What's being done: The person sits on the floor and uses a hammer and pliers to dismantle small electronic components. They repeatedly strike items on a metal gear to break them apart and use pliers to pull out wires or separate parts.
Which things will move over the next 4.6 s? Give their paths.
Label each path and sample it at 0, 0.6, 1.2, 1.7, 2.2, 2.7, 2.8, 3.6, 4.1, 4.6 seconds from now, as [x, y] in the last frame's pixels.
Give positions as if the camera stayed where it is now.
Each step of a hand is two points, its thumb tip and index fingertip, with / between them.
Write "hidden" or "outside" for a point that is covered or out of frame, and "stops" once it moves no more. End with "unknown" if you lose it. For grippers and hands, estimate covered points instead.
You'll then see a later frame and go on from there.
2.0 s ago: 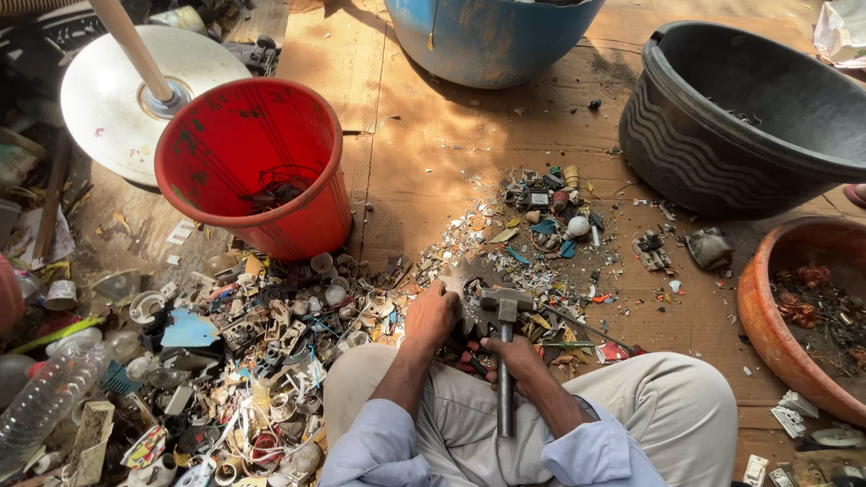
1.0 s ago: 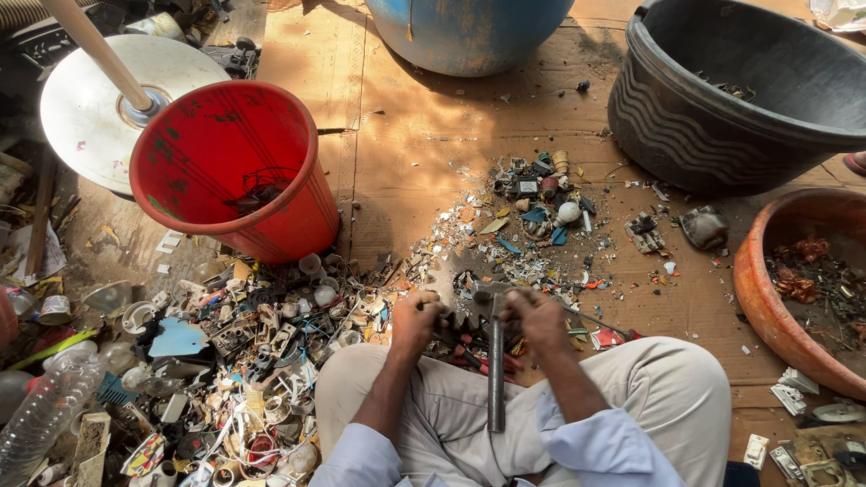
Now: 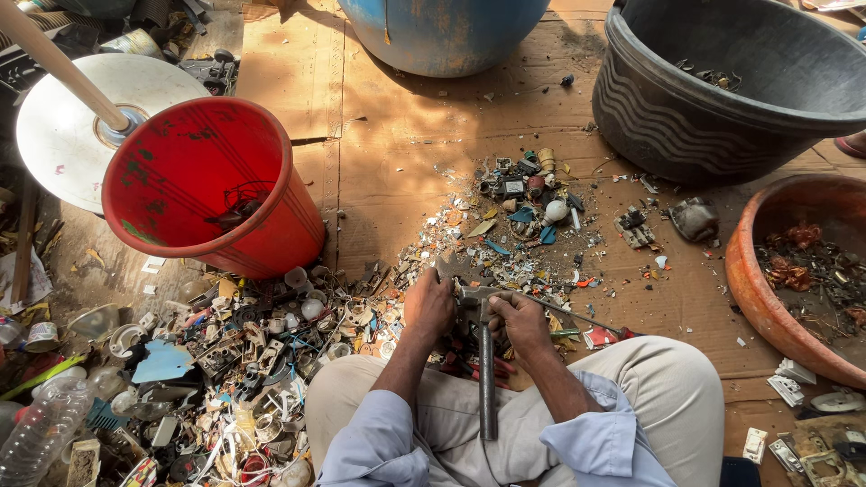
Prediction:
metal-handled hammer: [486, 353] [486, 353] [486, 353] [491, 357] [533, 341] [527, 333] stops
small dark electronic component: [456, 291] [459, 318] [406, 319] [393, 314] [379, 307] [385, 294] [388, 291] [457, 301] [456, 318] [466, 317]
left hand: [448, 292]/[444, 291] [448, 307]/[452, 305] [400, 305]/[403, 301] [382, 294]/[394, 299] [366, 291]/[376, 293] [395, 283]/[392, 282] [401, 282]/[392, 277] [455, 300]/[457, 293] [452, 318]/[454, 302] [467, 325]/[467, 309]
right hand: [494, 299]/[488, 302] [472, 312]/[465, 307] [694, 248]/[681, 248] [478, 341]/[483, 342] [525, 326]/[525, 330] [539, 264]/[552, 251] [548, 231]/[554, 223] [466, 308]/[468, 301] [467, 328]/[461, 325] [478, 311]/[473, 309]

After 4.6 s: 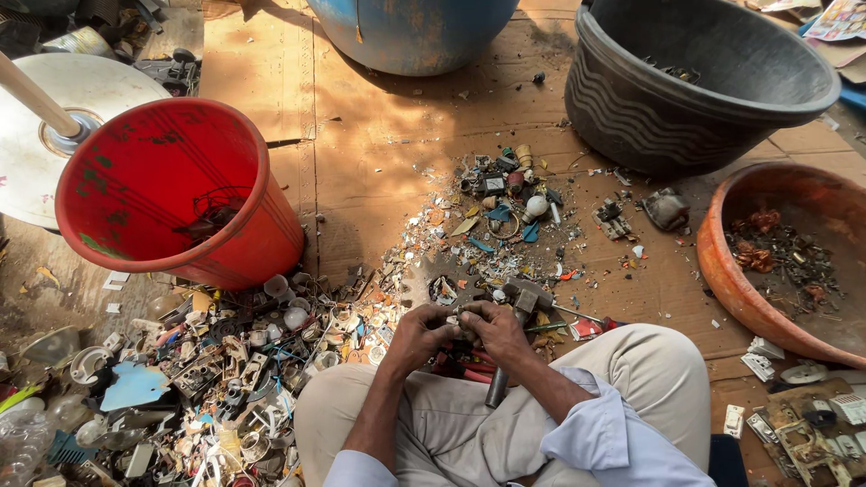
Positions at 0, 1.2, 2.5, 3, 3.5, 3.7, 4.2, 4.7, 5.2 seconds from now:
thin green screwdriver: [545, 327] [545, 327] hidden [448, 348] [452, 341] [451, 341] [455, 350] stops
small dark electronic component: [453, 322] [441, 320] [421, 340] [425, 342] stops
left hand: [455, 330]/[454, 314] [437, 318]/[440, 326] [406, 319]/[415, 322] [414, 324]/[425, 324] [416, 318]/[426, 321] [417, 321]/[428, 323] [426, 326]/[436, 326] stops
right hand: [464, 315]/[459, 314] [450, 325]/[448, 320] [545, 335]/[547, 335] [457, 349]/[452, 354] [460, 346]/[451, 350] [460, 346]/[454, 346] [463, 357]/[455, 349] stops

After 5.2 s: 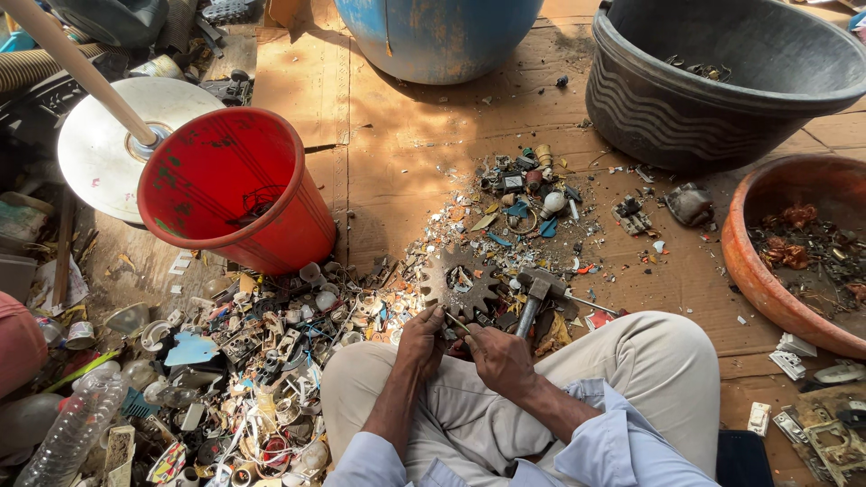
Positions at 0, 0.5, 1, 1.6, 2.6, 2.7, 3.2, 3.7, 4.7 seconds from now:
small dark electronic component: [445, 322] [462, 318] [467, 321] [467, 319] [472, 321] [470, 320] [468, 322] [463, 323] [452, 320]
left hand: [438, 306]/[450, 309] [453, 313]/[460, 309] [459, 316]/[468, 317] [449, 309]/[467, 309] [460, 311]/[465, 315] [458, 310]/[461, 307] [454, 307]/[461, 305] [444, 304]/[453, 316] [441, 304]/[455, 295]
right hand: [469, 340]/[466, 332] [473, 319]/[472, 316] [470, 320]/[473, 315] [472, 319]/[471, 315] [473, 317]/[469, 315] [474, 317]/[469, 315] [472, 319]/[468, 318] [473, 318]/[468, 318] [481, 336]/[472, 333]

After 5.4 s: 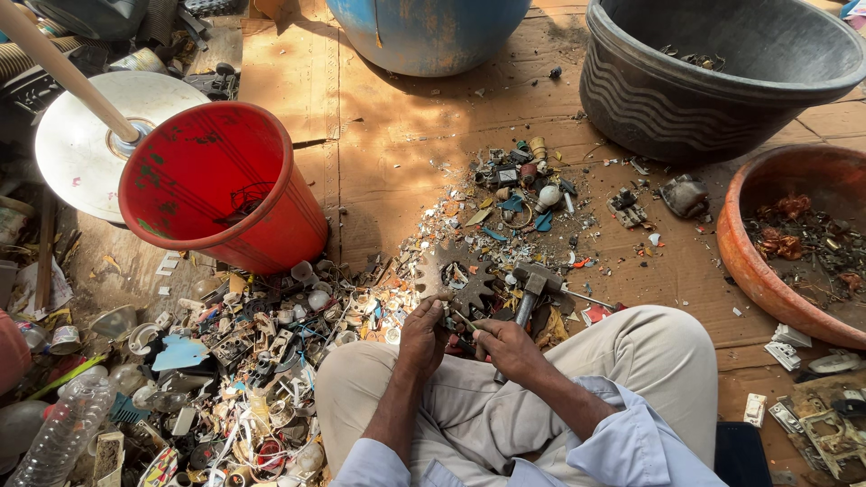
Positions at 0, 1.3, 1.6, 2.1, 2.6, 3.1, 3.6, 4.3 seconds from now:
thin green screwdriver: [470, 323] [461, 336] [456, 338] [453, 332] [455, 334] [450, 327] [590, 266] [609, 286]
small dark electronic component: [448, 317] [445, 326] [439, 326] [439, 325] [436, 323] [438, 319] [421, 316] [414, 299]
left hand: [436, 302]/[450, 295] [435, 315]/[448, 313] [431, 315]/[443, 313] [428, 313]/[437, 313] [424, 311]/[435, 312] [425, 305]/[435, 307] [406, 294]/[413, 302] [395, 280]/[407, 281]
right hand: [476, 332]/[468, 331] [461, 344]/[449, 343] [459, 343]/[447, 345] [460, 339]/[449, 344] [453, 341]/[447, 337] [457, 337]/[455, 339] [605, 275]/[596, 264] [544, 302]/[548, 295]

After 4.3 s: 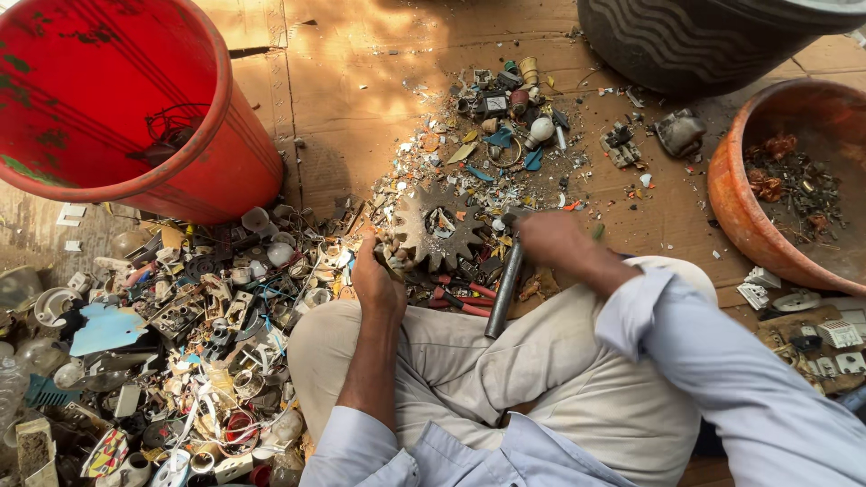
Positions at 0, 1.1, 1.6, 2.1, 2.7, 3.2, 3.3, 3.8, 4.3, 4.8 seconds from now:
red and black pliers: [463, 296] [463, 315] [457, 318] [457, 321] [451, 314] [459, 304] [464, 306] [461, 320] [463, 327] [465, 330]
small dark electronic component: [392, 256] [396, 253] [404, 260] [409, 264] [411, 264] [397, 263] [397, 264] [405, 271] stops
left hand: [369, 234]/[384, 236] [380, 250]/[386, 231] [400, 251]/[406, 237] [406, 257]/[412, 244] [407, 257]/[414, 248] [386, 251]/[396, 242] [387, 249]/[397, 241] [400, 251]/[410, 251] stops
right hand: [530, 252]/[534, 244] [477, 358]/[448, 320] [472, 354]/[451, 329] [481, 356]/[451, 329] [468, 345]/[462, 328] [480, 336]/[465, 306] [476, 345]/[459, 326] [483, 344]/[458, 330] [492, 355]/[463, 342] [499, 358]/[471, 344]

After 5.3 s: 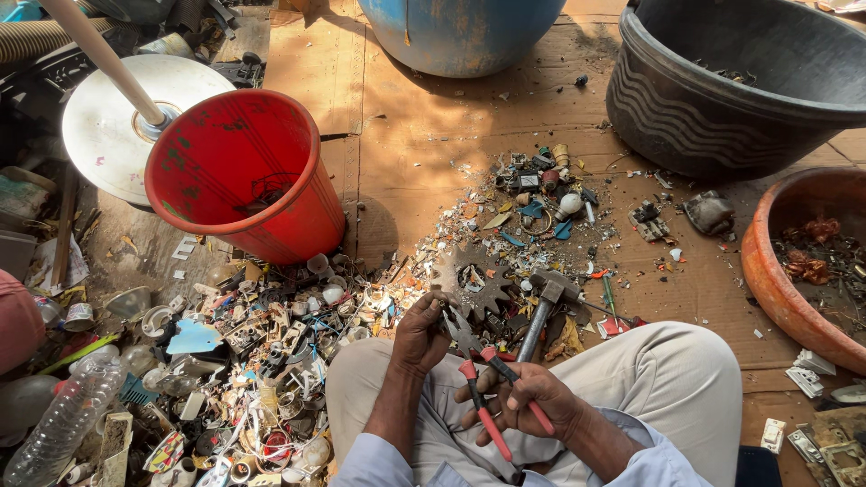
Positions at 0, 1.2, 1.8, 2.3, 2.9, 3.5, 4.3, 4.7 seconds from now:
red and black pliers: [482, 368] [483, 365] [484, 367] [487, 361] stops
right hand: [518, 402]/[485, 386] [517, 400]/[489, 386] [518, 404]/[490, 389] [505, 392]/[497, 380] [495, 396]/[490, 384] [503, 393]/[492, 385] [506, 385]/[493, 356] [505, 392]/[486, 379]

